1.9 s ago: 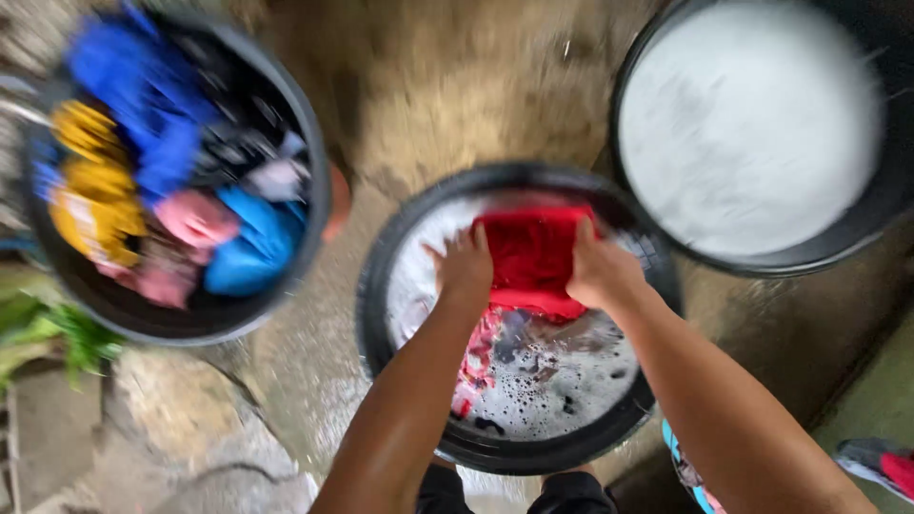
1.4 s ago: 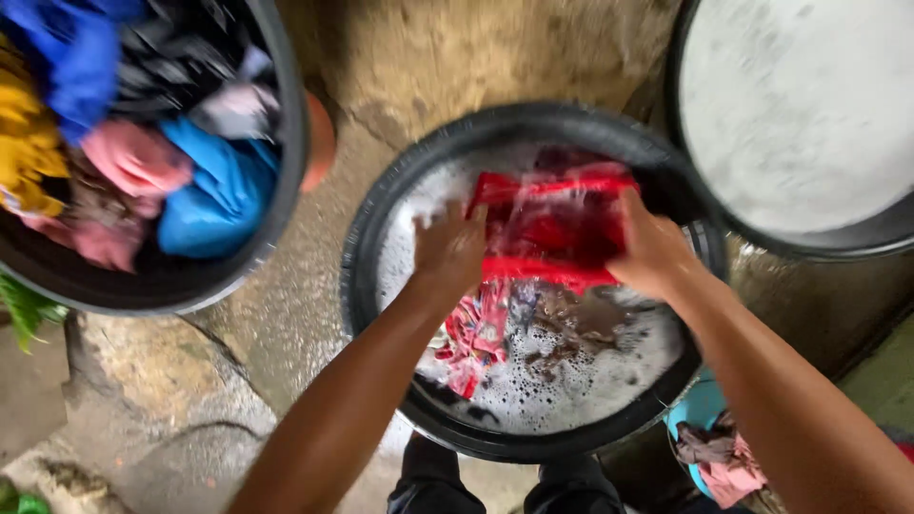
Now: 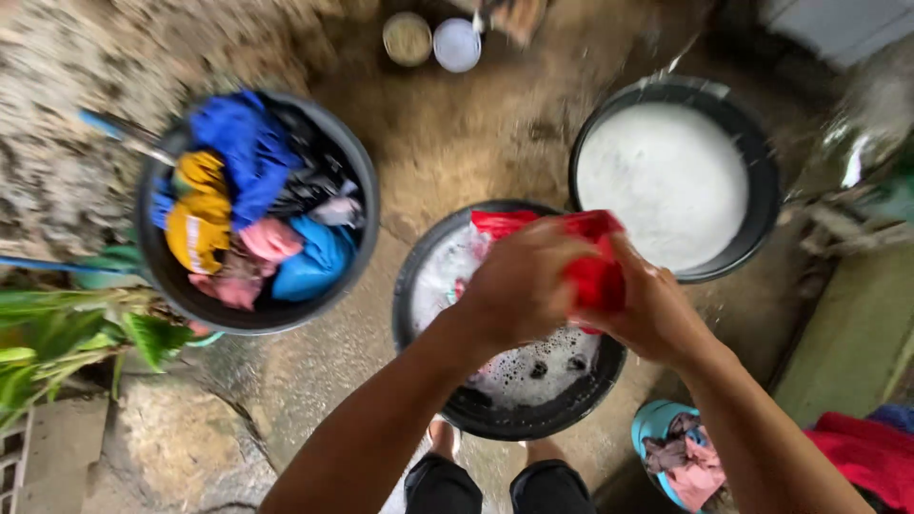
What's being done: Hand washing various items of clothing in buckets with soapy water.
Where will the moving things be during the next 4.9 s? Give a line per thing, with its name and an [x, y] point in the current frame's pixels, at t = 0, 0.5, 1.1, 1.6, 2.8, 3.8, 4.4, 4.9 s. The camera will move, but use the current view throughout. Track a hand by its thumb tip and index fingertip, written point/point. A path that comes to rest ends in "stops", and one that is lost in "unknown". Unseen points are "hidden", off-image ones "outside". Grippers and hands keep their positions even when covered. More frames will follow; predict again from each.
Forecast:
red garment: [586, 260] [753, 113] [574, 162] [572, 185] [551, 217] [247, 233] stops
pink patterned garment: [476, 334] [476, 334] [476, 334] [476, 334] [476, 334] hidden [468, 304] [530, 288]
left hand: [554, 280]/[584, 241] [592, 242]/[587, 203] [502, 103]/[576, 104] [562, 165]/[601, 154] [588, 238]/[563, 244] [281, 383]/[316, 378] [454, 358]/[454, 365] [509, 319]/[494, 303]
right hand: [589, 308]/[606, 239] outside [685, 178]/[625, 147] [703, 188]/[654, 170] [442, 370]/[416, 355] [235, 348]/[269, 315] [498, 325]/[503, 317] [575, 300]/[578, 310]

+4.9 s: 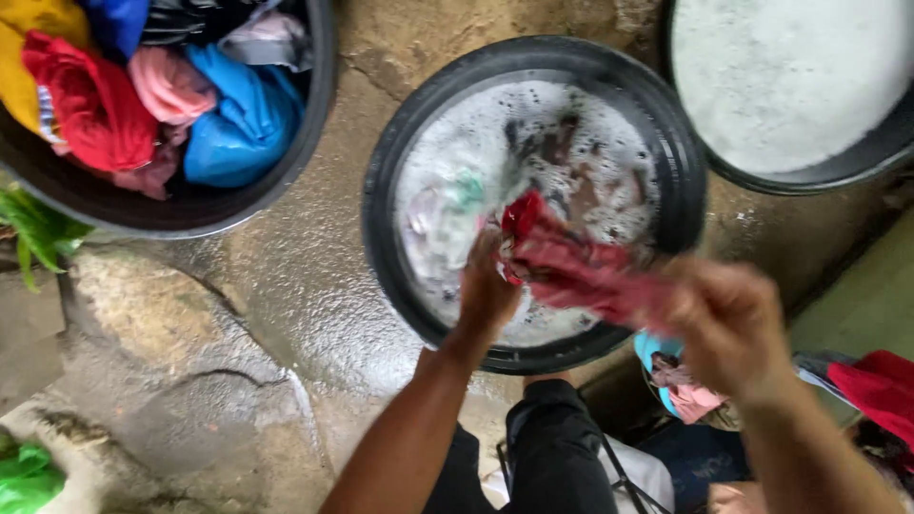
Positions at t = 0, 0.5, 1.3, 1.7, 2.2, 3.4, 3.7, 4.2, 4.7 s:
pink patterned garment: [571, 267] [538, 216] outside outside hidden [485, 289] [313, 166] outside outside
mint green garment: [466, 193] [466, 193] [466, 193] [466, 193] [466, 193] [466, 193] [466, 193] [466, 193] [480, 236]
left hand: [519, 262]/[499, 234] [505, 238]/[528, 195] unknown
right hand: [656, 296]/[654, 307] [572, 226]/[565, 227] unknown

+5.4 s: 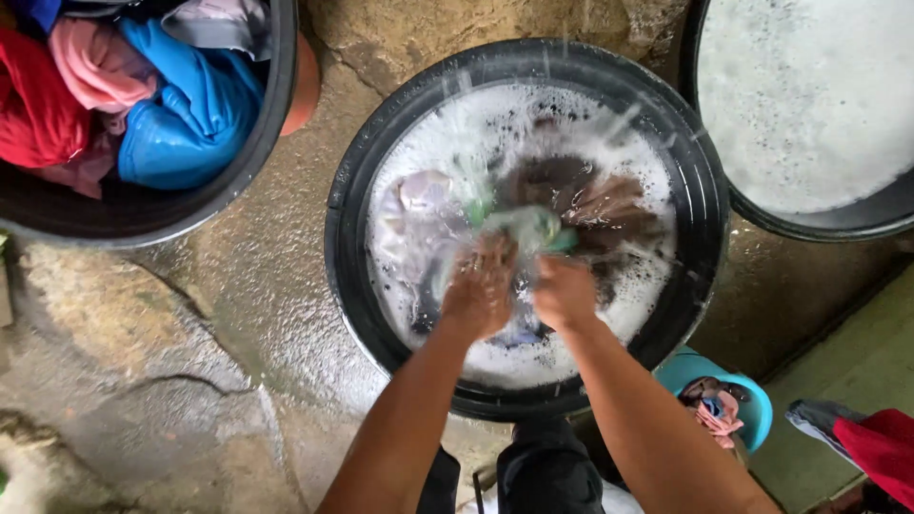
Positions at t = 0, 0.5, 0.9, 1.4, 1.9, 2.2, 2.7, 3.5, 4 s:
mint green garment: [521, 233] [697, 252] [721, 172] [863, 118] outside outside [414, 281] outside outside
dark green and black garment: hidden [482, 202] [482, 202] [482, 202] [482, 202] [482, 202] [482, 202] [485, 232] [660, 291]
left hand: [492, 273]/[495, 227] [546, 359]/[517, 289] unknown
right hand: [547, 271]/[539, 260] outside/[890, 313] unknown

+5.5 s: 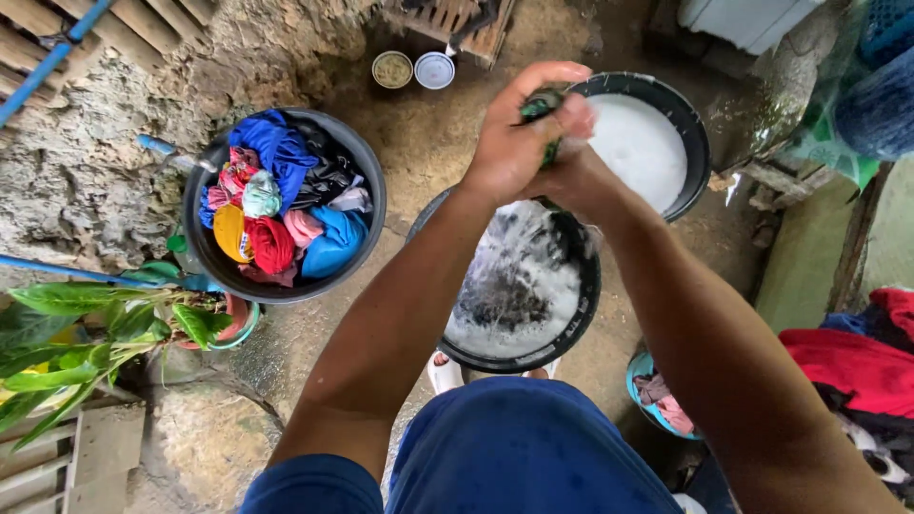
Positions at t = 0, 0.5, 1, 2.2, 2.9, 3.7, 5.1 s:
dark green and black garment: [544, 117] [495, 122] [484, 295] [241, 256] stops
brown garment: hidden hidden hidden [518, 285] [555, 265] [515, 291] [591, 115]
left hand: [588, 100]/[586, 99] [507, 96]/[500, 139] [387, 287]/[392, 287] [469, 333]/[464, 336] [483, 299]/[480, 294] [482, 311]/[479, 297] [543, 176]/[538, 121]
right hand: [509, 190]/[505, 161] [485, 195]/[488, 193] [452, 318]/[458, 312] [514, 321]/[520, 313] [588, 257]/[589, 240] [553, 280]/[552, 270] [614, 121]/[618, 95]

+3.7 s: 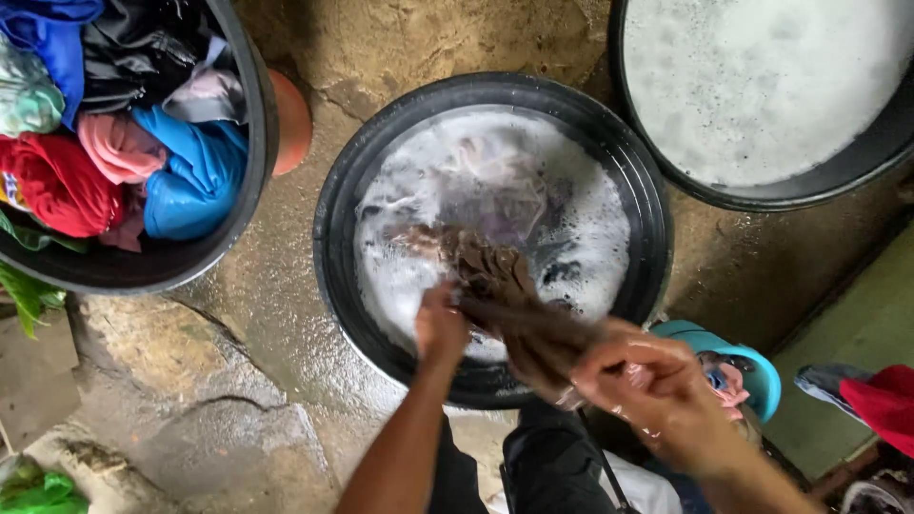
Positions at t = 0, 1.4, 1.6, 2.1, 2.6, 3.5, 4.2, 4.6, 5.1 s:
brown garment: [514, 307] outside outside outside outside [336, 204] outside outside outside
white and purple garment: [500, 183] [500, 183] [500, 183] [500, 183] [500, 183] [500, 183] [500, 183] [500, 183] [531, 181]

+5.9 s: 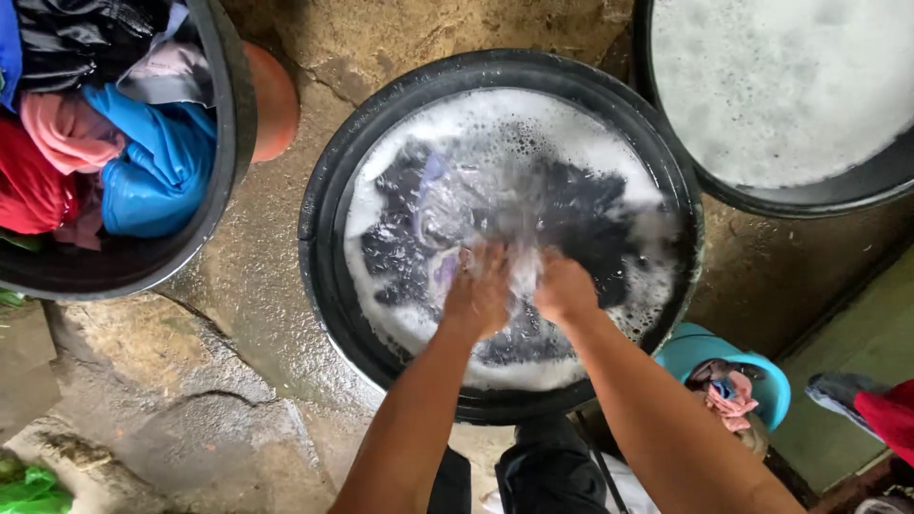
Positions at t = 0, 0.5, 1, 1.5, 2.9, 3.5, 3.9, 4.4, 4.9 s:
white and purple garment: [493, 250] [700, 345] [495, 295] outside [399, 347] [52, 258] outside stops
gray garment with blue waistband: hidden hidden hidden hidden hidden hidden hidden [530, 240] [547, 306]
left hand: [482, 286]/[502, 242] [541, 351]/[512, 259] unknown
right hand: [555, 278]/[547, 256] outside unknown

